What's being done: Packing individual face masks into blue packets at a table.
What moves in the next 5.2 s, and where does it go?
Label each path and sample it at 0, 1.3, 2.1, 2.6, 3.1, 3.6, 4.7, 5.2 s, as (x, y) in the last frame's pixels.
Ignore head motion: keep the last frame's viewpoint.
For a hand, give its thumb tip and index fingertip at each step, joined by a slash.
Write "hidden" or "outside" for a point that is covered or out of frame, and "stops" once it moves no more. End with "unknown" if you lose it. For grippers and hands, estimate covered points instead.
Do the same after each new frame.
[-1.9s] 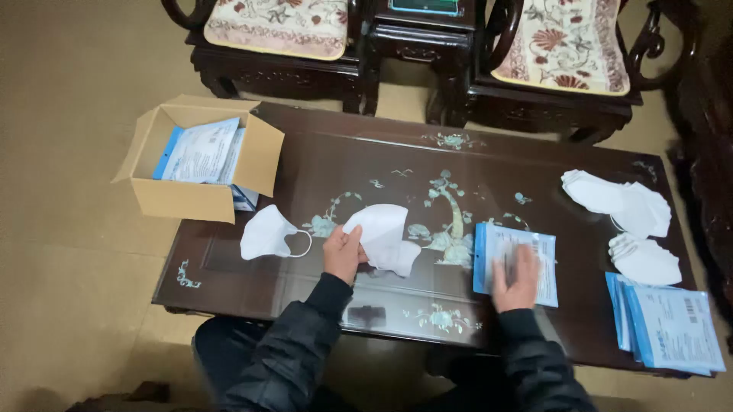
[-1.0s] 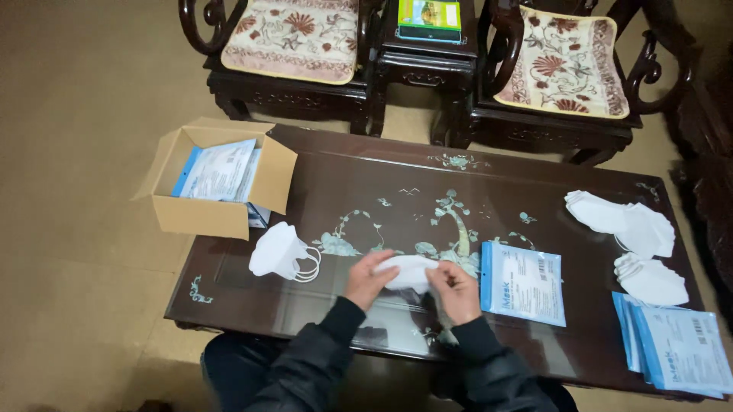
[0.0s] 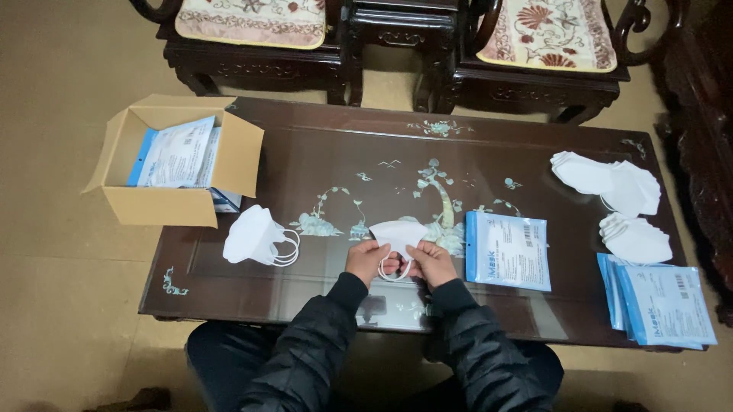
blue mask packet: (507, 251) (507, 250) (437, 249) (420, 252) (423, 250) (421, 252) (497, 248) (508, 250)
white face mask: (399, 237) (392, 252) (399, 257) hidden hidden hidden hidden hidden
left hand: (390, 246)/(388, 246) (389, 244)/(384, 242) (393, 251)/(391, 251) (413, 239)/(410, 241) (418, 250)/(409, 252) (409, 249)/(404, 247) (363, 244)/(362, 238) (281, 236)/(281, 230)
right hand: (404, 248)/(408, 255) (472, 252)/(496, 242) (419, 258)/(424, 260) (421, 252)/(433, 228) (420, 254)/(428, 229) (417, 255)/(425, 231) (486, 246)/(496, 229) (502, 248)/(509, 232)

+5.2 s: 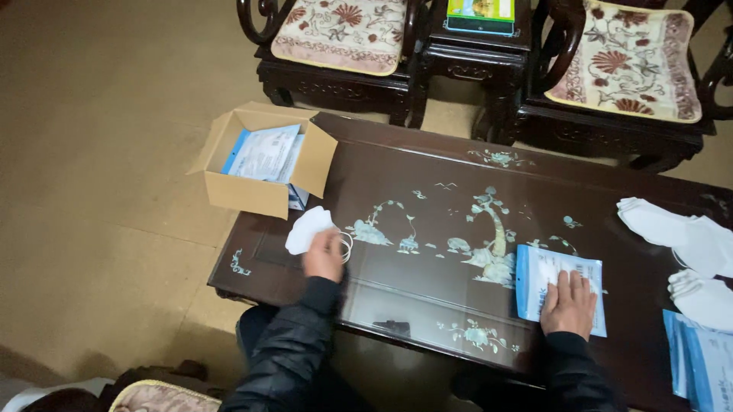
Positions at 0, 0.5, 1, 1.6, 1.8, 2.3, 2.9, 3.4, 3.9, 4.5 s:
blue mask packet: (560, 290) (559, 290) (559, 290) (559, 290) (559, 290) (559, 290) (559, 290) (559, 290) (558, 289) (500, 275)
white face mask: (309, 230) (314, 233) (444, 265) (446, 258) (440, 251) (442, 249) (433, 276) (433, 267) (435, 267) (452, 276)
left hand: (337, 238)/(337, 233) (303, 246)/(288, 228) (427, 263)/(418, 270) (427, 256)/(426, 257) (434, 261)/(429, 260) (437, 263)/(434, 263) (428, 250)/(431, 251) (433, 258)/(428, 257) (432, 261)/(429, 256) (455, 271)/(449, 270)
right hand: (553, 287)/(562, 272) (553, 287)/(562, 272) (551, 287)/(562, 272) (485, 262)/(487, 252) (443, 263)/(442, 267) (444, 267)/(444, 271) (447, 272)/(450, 267) (474, 263)/(479, 259) (518, 284)/(537, 279) (486, 277)/(489, 276)

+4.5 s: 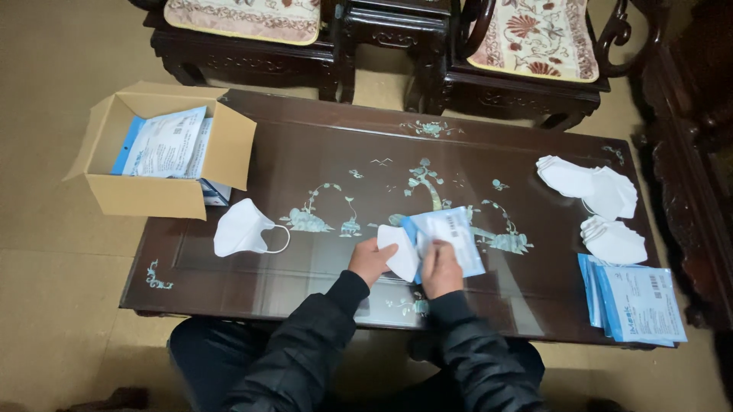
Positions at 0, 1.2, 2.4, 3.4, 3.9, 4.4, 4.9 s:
blue mask packet: (442, 243) (410, 244) (417, 249) (494, 252) stops
white face mask: (242, 229) (242, 229) (242, 229) (243, 226) (348, 227) (382, 229) (385, 230)
left hand: (400, 246)/(394, 244) (402, 244)/(392, 247) (348, 243)/(345, 237) (235, 242)/(214, 227) (339, 238)/(332, 234) (368, 242)/(364, 238) (379, 243)/(376, 242)
right hand: (430, 246)/(433, 244) (408, 249)/(415, 226) (408, 251)/(414, 229) (489, 251)/(497, 235) (486, 249)/(497, 234) (423, 230)/(430, 217) (387, 240)/(391, 245)

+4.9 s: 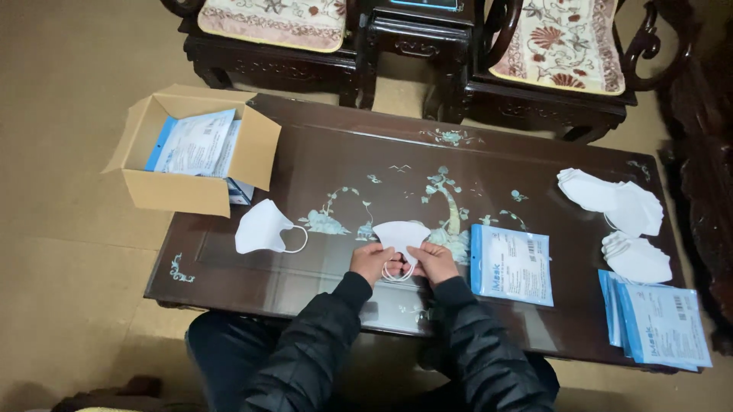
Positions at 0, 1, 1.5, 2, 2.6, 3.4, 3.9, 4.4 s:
blue mask packet: (512, 264) (512, 264) (512, 264) (510, 263) (428, 259) stops
white face mask: (402, 237) (393, 258) (395, 254) (396, 254) (389, 258) hidden hidden hidden
left hand: (395, 249)/(392, 249) (362, 228)/(386, 235) (393, 245)/(389, 242) (392, 245)/(389, 243) (392, 253)/(387, 252) (424, 258)/(408, 259) (418, 257)/(409, 262) (418, 255)/(411, 257)
right hand: (403, 247)/(407, 253) (409, 251)/(414, 243) (479, 252)/(491, 248) (484, 263)/(493, 266) (398, 271)/(406, 274) (424, 263)/(432, 240) stops

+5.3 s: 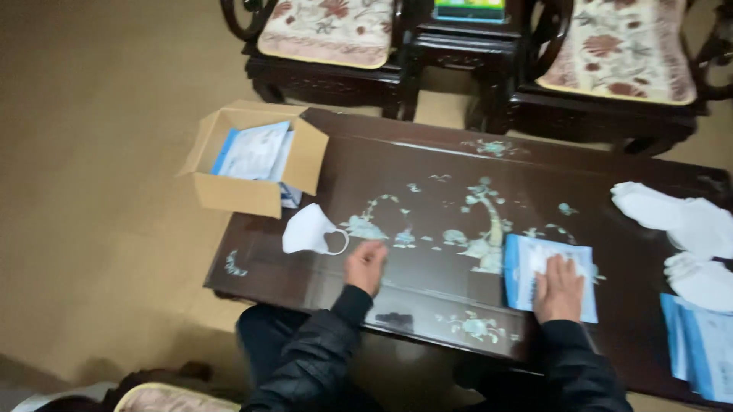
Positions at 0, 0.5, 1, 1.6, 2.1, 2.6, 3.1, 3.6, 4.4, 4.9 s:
blue mask packet: (550, 278) (550, 276) (550, 276) (550, 276) (550, 276) (550, 276) (550, 276) (549, 276) (467, 265) (465, 268)
white face mask: (308, 230) (309, 227) (359, 229) (439, 247) (442, 244) (430, 265) (431, 262) (432, 263) (431, 260) hidden
left hand: (387, 248)/(381, 243) (302, 241)/(284, 228) (340, 234)/(340, 234) (436, 259)/(431, 260) (434, 261)/(432, 258) (405, 234)/(426, 240) (434, 256)/(428, 253) (433, 255)/(429, 252) (437, 262)/(436, 260) (456, 250)/(452, 254)
right hand: (537, 274)/(550, 256) (538, 270)/(551, 255) (529, 267)/(561, 249) (440, 258)/(442, 261) (444, 263)/(444, 262) (448, 265)/(450, 260) (510, 263)/(529, 254) (514, 276)/(526, 279) (439, 276)/(448, 280) (466, 270)/(482, 246)

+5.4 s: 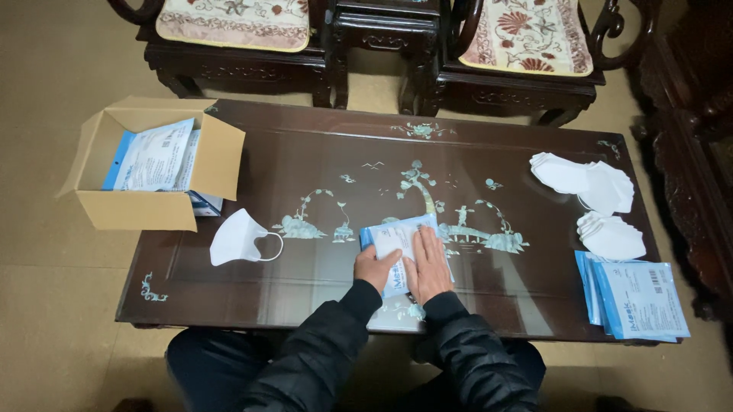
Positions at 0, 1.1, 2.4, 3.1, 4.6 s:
blue mask packet: (404, 254) (405, 255) (483, 249) stops
white face mask: (237, 238) (237, 238) (240, 236) (389, 247) (376, 262)
left hand: (404, 252)/(392, 252) (398, 248)/(394, 252) (238, 253)/(217, 248) (373, 245)/(366, 246) (360, 239)/(363, 237)
right hand: (403, 259)/(415, 233) (400, 260)/(407, 234) (476, 250)/(489, 232) (440, 242)/(429, 237) (391, 255)/(393, 250)

